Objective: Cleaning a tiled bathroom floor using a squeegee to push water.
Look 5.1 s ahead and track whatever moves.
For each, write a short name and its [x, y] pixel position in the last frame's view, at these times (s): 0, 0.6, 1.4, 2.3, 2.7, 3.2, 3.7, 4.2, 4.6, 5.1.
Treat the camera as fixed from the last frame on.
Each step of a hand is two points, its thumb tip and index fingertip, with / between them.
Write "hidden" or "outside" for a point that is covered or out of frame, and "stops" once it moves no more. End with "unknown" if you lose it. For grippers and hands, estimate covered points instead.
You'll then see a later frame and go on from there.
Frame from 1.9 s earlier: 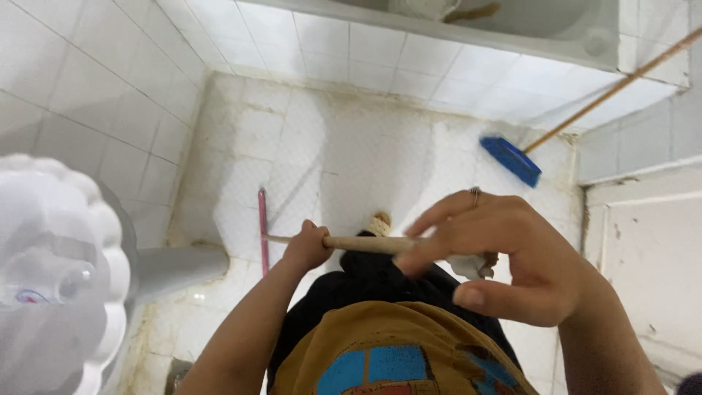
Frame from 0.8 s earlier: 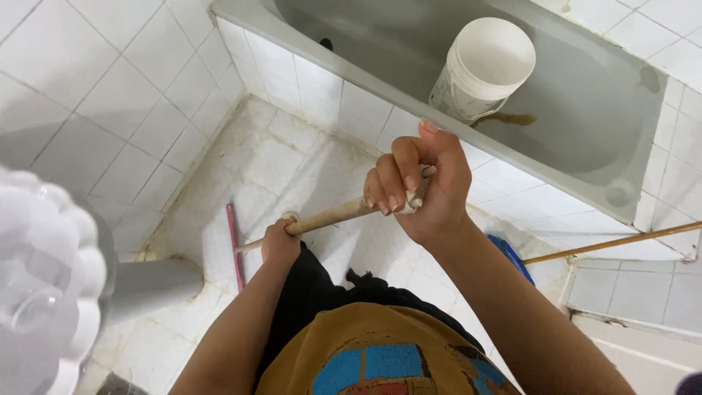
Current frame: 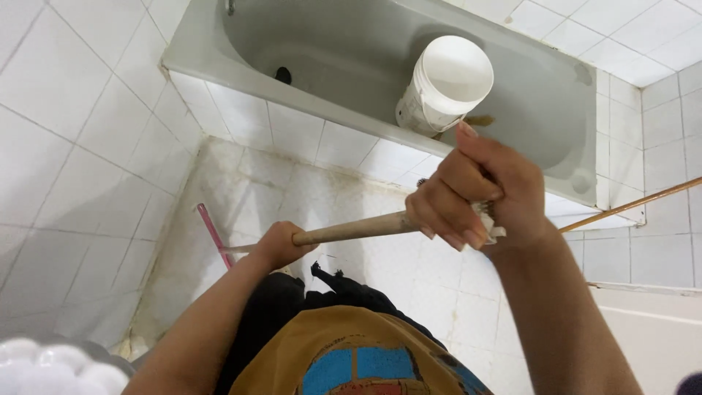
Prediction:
pink floor squeegee with wooden handle: [305, 238] [317, 183] [337, 192] [301, 215] [325, 218] [322, 245] [286, 216] [331, 272] [336, 281] [318, 289]
left hand: [316, 246]/[305, 248] [354, 210]/[344, 212] [444, 167]/[426, 174] [427, 171]/[411, 172] [329, 225]/[317, 223] [326, 253]/[321, 251] [284, 224]/[283, 221] [336, 290]/[330, 277] [336, 292]/[333, 283] [327, 296]/[313, 278]
right hand: [475, 121]/[499, 193] [469, 50]/[438, 103] [444, 116]/[463, 133] [413, 145]/[433, 143] [425, 156]/[427, 168] [443, 254]/[448, 251] [360, 258]/[347, 241] [424, 370]/[419, 333] [447, 385]/[448, 353] [377, 367]/[367, 336]

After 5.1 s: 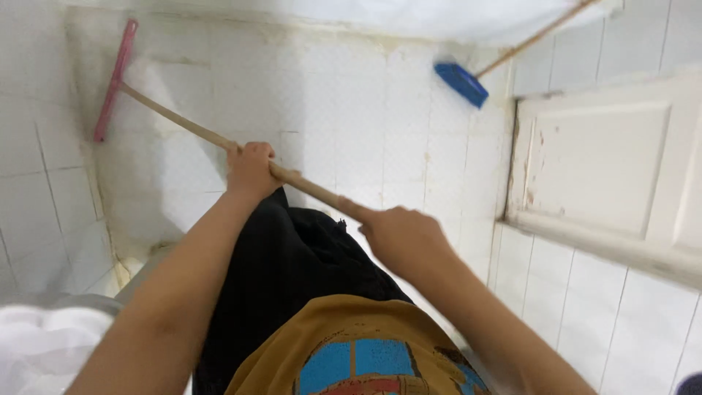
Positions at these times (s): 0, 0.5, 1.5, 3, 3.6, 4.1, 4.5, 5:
pink floor squeegee with wooden handle: [276, 171] [347, 254] [398, 281] [412, 276] outside outside outside outside
left hand: [292, 174]/[270, 159] [333, 252]/[328, 244] [373, 269]/[369, 259] [375, 251]/[376, 250] outside outside [397, 381]/[402, 379] outside
right hand: [359, 234]/[342, 208] [422, 358]/[410, 324] [455, 388]/[447, 353] [447, 385]/[439, 365] outside outside outside outside

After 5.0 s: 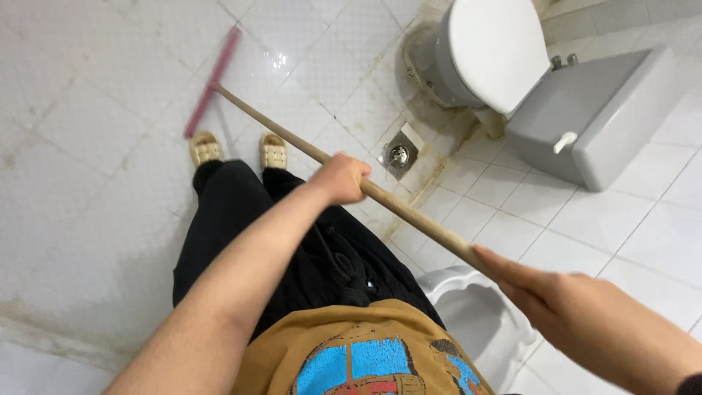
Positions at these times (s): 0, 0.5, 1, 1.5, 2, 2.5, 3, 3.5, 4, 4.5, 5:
pink floor squeegee with wooden handle: [366, 187] [310, 180] [78, 108] outside [137, 44] [178, 30] outside [255, 77] [289, 160] [256, 160] [429, 228]
left hand: [364, 190]/[359, 186] [315, 182]/[308, 179] [132, 116]/[120, 104] [47, 44]/[42, 30] [174, 86]/[172, 90] [198, 67]/[205, 66] outside [256, 97]/[261, 96] [285, 166]/[291, 165] [263, 162]/[260, 160] [420, 231]/[418, 227]
right hand: [503, 294]/[476, 251] [437, 322]/[423, 269] [277, 293]/[261, 244] [92, 115]/[73, 71] [244, 110]/[240, 91] [340, 118]/[352, 101] outside [318, 163]/[317, 149] [399, 327]/[403, 296] [340, 290]/[340, 246] [555, 379]/[548, 342]

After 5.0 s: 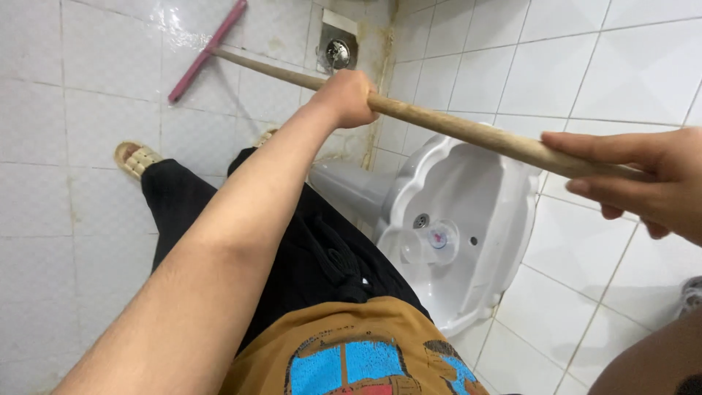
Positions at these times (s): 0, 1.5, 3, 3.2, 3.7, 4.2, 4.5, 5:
pink floor squeegee with wooden handle: [375, 101] [415, 93] [276, 148] [225, 175] [130, 227] [223, 137] [233, 181] [193, 197]
left hand: [373, 112]/[370, 109] [404, 99]/[401, 97] [256, 153]/[261, 154] [206, 172]/[217, 174] [111, 219]/[125, 212] [207, 123]/[232, 122] [215, 166]/[234, 163] [178, 186]/[197, 188]
right hand: [577, 194]/[557, 157] [578, 203]/[562, 166] [238, 393]/[270, 347] outside outside [95, 221]/[141, 212] [79, 343]/[134, 314] [58, 315]/[108, 285]

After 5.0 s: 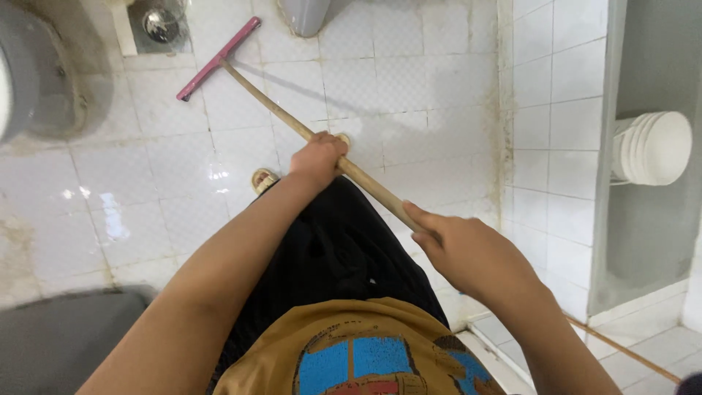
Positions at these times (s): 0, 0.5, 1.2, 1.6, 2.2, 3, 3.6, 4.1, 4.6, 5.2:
pink floor squeegee with wooden handle: [344, 165] [306, 163] [218, 118] [167, 18] outside outside outside outside outside outside
left hand: [341, 169]/[341, 156] [310, 161]/[307, 154] [238, 129]/[236, 123] [201, 58]/[200, 56] outside outside outside outside [112, 7]/[116, 12] [68, 89]/[71, 91]
right hand: [414, 235]/[402, 212] [393, 230]/[384, 204] [310, 137]/[297, 94] outside outside outside outside outside outside outside

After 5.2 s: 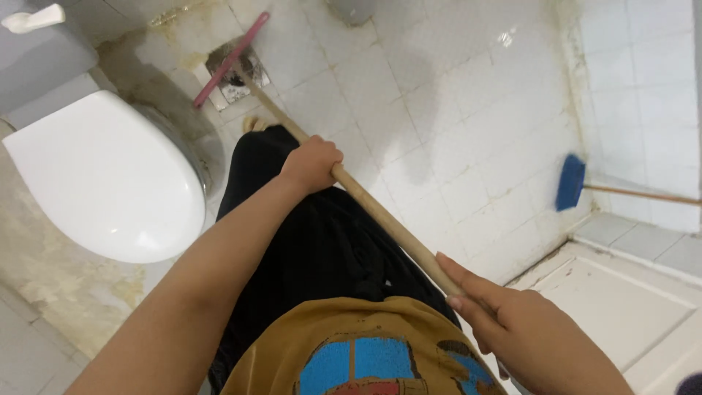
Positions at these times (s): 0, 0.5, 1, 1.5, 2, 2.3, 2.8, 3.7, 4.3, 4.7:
pink floor squeegee with wooden handle: [339, 172] [270, 121] [298, 51] [274, 52] [312, 28] [346, 31] [364, 26] [332, 200] [293, 300] [265, 370]
left hand: [338, 168]/[336, 168] [276, 133]/[272, 134] [317, 76]/[313, 76] [298, 74]/[293, 72] [326, 57]/[321, 56] [344, 59]/[338, 58] [353, 53]/[345, 51] [324, 175]/[317, 172] [300, 300]/[300, 300] [264, 366]/[273, 363]
right hand: [449, 290]/[440, 264] [361, 205]/[355, 176] [502, 99]/[488, 87] outside outside outside outside [553, 310]/[425, 263] unknown

